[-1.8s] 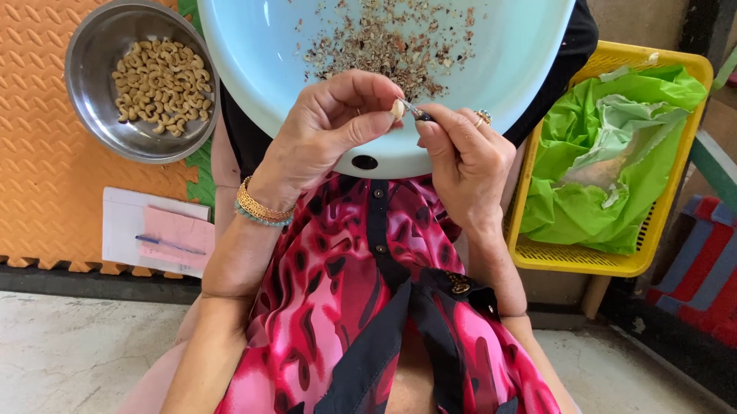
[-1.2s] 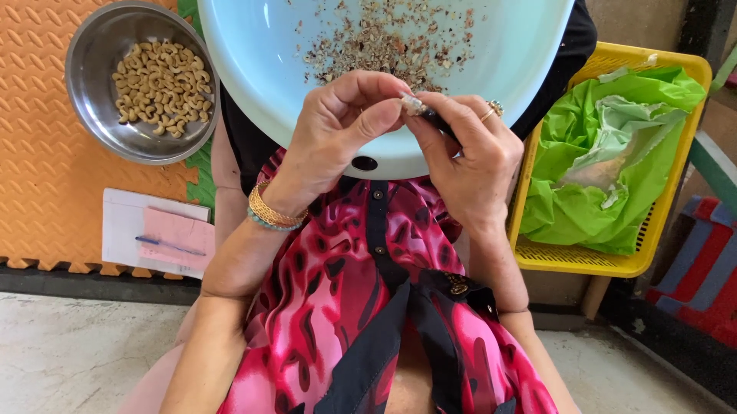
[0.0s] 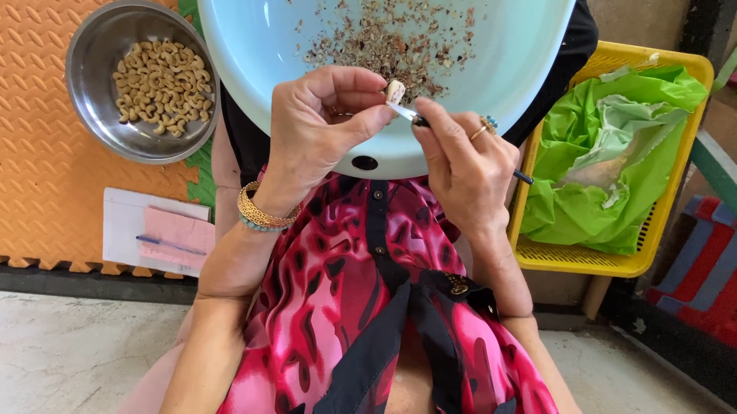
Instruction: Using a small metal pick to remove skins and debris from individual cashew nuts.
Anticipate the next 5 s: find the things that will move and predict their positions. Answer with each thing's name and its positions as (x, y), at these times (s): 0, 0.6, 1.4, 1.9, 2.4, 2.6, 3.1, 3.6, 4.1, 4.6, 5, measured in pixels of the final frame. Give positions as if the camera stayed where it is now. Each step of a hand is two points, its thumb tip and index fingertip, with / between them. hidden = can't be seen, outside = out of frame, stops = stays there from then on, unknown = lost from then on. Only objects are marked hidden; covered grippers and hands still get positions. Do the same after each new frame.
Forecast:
small metal pick with black handle: (419, 120) (417, 118) (423, 97) (415, 116) (411, 107) (425, 95) (432, 107) (419, 110) (418, 110) (427, 97) (420, 107)
pale cashew nut: (395, 91) (395, 94) (398, 107) (389, 95) (387, 98) (394, 102) (399, 104) (393, 91) (394, 89) (396, 99) (399, 98)
left hand: (395, 113)/(385, 85) (393, 114)/(381, 90) (392, 121)/(367, 96) (386, 110)/(355, 88) (388, 116)/(360, 99) (394, 119)/(367, 101) (395, 119)/(395, 92) (388, 106)/(391, 79) (387, 107)/(387, 81) (395, 117)/(393, 91) (395, 113)/(390, 92)
right hand: (420, 124)/(424, 99) (416, 124)/(421, 103) (421, 110)/(425, 89) (417, 123)/(414, 104) (414, 112)/(415, 92) (420, 104)/(420, 83) (409, 109)/(413, 96) (422, 118)/(420, 96) (420, 116)/(419, 97) (429, 103)/(423, 86) (421, 115)/(419, 92)

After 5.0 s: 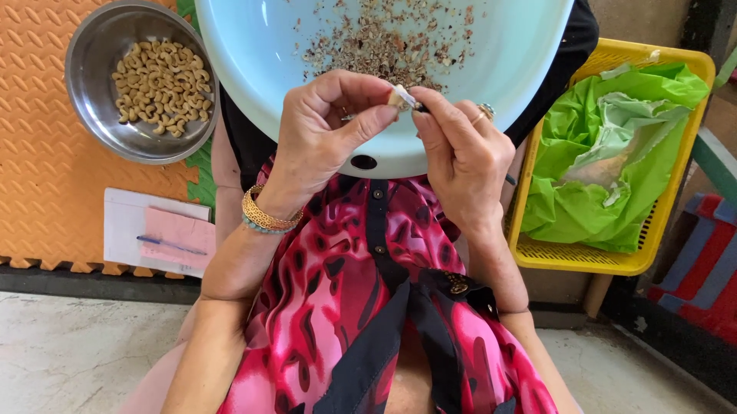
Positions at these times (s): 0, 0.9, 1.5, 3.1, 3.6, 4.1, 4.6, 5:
small metal pick with black handle: (419, 107) (409, 93) (433, 103) (443, 100) (469, 91) (482, 80) (461, 86) (453, 92)
pale cashew nut: (397, 98) (393, 104) (400, 110) (128, 85) hidden hidden hidden hidden
pale cashew nut: hidden hidden hidden hidden hidden outside (439, 65) (440, 63)
left hand: (394, 113)/(389, 92) (389, 115)/(386, 99) (394, 119)/(404, 96) (148, 90)/(128, 74) unknown
right hand: (420, 115)/(417, 92) (411, 104)/(412, 81) (412, 105)/(415, 95) (442, 106)/(441, 89) (472, 94)/(465, 81) (486, 91)/(478, 74) (459, 93)/(457, 71) (452, 98)/(455, 77)

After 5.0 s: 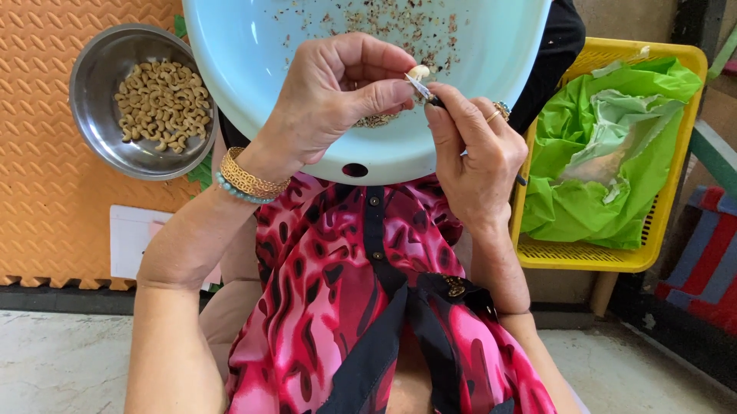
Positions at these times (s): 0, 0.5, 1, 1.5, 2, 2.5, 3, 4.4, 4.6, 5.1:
small metal pick with black handle: (434, 100) (445, 87) (437, 95) (440, 98) (416, 110) (412, 113) (410, 114) (413, 115) (410, 115) (422, 111)
pale cashew nut: (418, 74) (409, 80) (397, 86) (402, 96) (388, 86) (383, 93) (385, 93) (386, 93) (383, 95) (376, 92)
left hand: (414, 91)/(414, 69) (398, 95)/(403, 68) (381, 95)/(403, 71) (393, 107)/(408, 81) (376, 101)/(390, 68) (387, 114)/(396, 78) (392, 111)/(395, 77) (388, 111)/(398, 78) (384, 116)/(395, 80) (373, 110)/(393, 80)
right hand: (433, 106)/(434, 86) (445, 94)/(449, 73) (432, 99)/(431, 78) (417, 95)/(425, 94) (417, 112)/(416, 99) (414, 116)/(412, 104) (413, 117)/(408, 105) (413, 118)/(414, 105) (410, 118)/(411, 104) (423, 118)/(421, 100)

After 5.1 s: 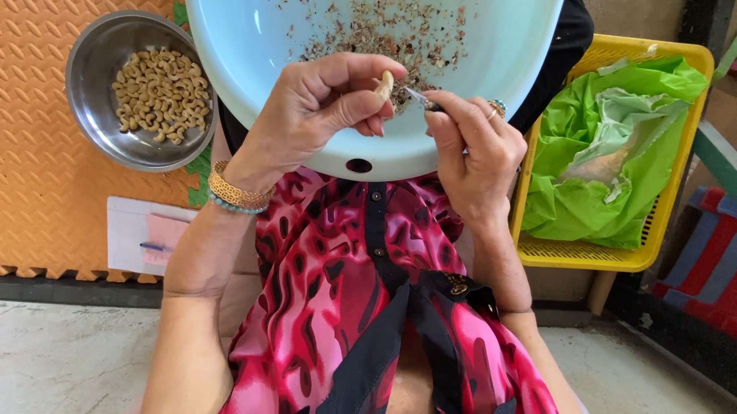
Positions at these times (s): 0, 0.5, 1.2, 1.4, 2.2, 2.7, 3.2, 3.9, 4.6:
small metal pick with black handle: (431, 106) (417, 112) (422, 113) (415, 113) (418, 104) (413, 104) (436, 89) (424, 102) (420, 103)
pale cashew nut: (385, 85) (390, 87) (390, 86) (392, 87) (388, 76) (388, 72) (392, 76) (407, 81) (400, 80)
left hand: (381, 103)/(402, 72) (385, 104)/(404, 70) (384, 104)/(402, 74) (385, 105)/(403, 73) (378, 95)/(398, 65) (383, 91)/(394, 60) (382, 93)/(400, 61) (392, 92)/(416, 62) (397, 100)/(408, 60)
right hand: (432, 113)/(430, 94) (420, 117)/(414, 102) (426, 117)/(419, 102) (420, 118)/(414, 104) (422, 112)/(418, 94) (415, 114)/(417, 95) (436, 97)/(437, 81) (425, 109)/(424, 90) (420, 113)/(425, 93)

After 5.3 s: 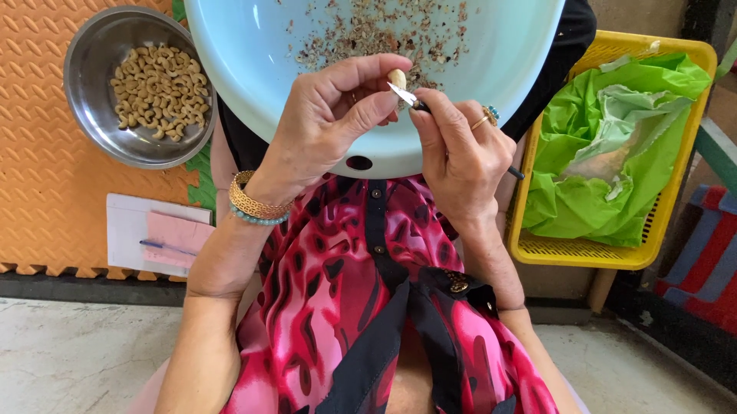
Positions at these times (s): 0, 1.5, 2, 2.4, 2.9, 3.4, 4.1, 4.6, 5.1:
small metal pick with black handle: (418, 105) (447, 81) (445, 85) (438, 90) (464, 45) (457, 56) (457, 71) (420, 96) (414, 95)
tan cashew nut: hidden hidden hidden hidden (432, 34) (412, 77) (405, 76) (396, 71) (389, 76)
right hand: (418, 113)/(422, 93) (451, 90)/(447, 74) (447, 90)/(440, 78) (445, 93)/(435, 79) (435, 48)/(455, 28) (434, 61)/(442, 59) (441, 77)/(438, 67) (425, 101)/(417, 86) (416, 100)/(417, 82)

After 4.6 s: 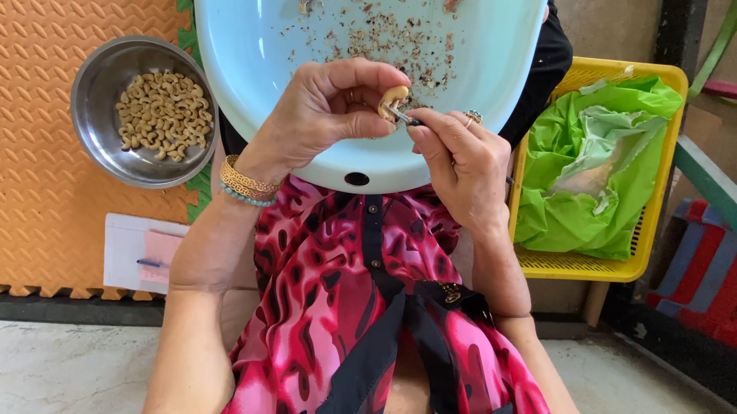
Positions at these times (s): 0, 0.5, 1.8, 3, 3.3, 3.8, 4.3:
tan cashew nut: (390, 100) (384, 105) (374, 107) (375, 105) (380, 110) stops
left hand: (392, 132)/(403, 84) (384, 135)/(393, 88) (367, 126)/(387, 93) (367, 121)/(388, 90) (376, 127)/(393, 91) (378, 127)/(391, 94) (371, 119)/(390, 104)

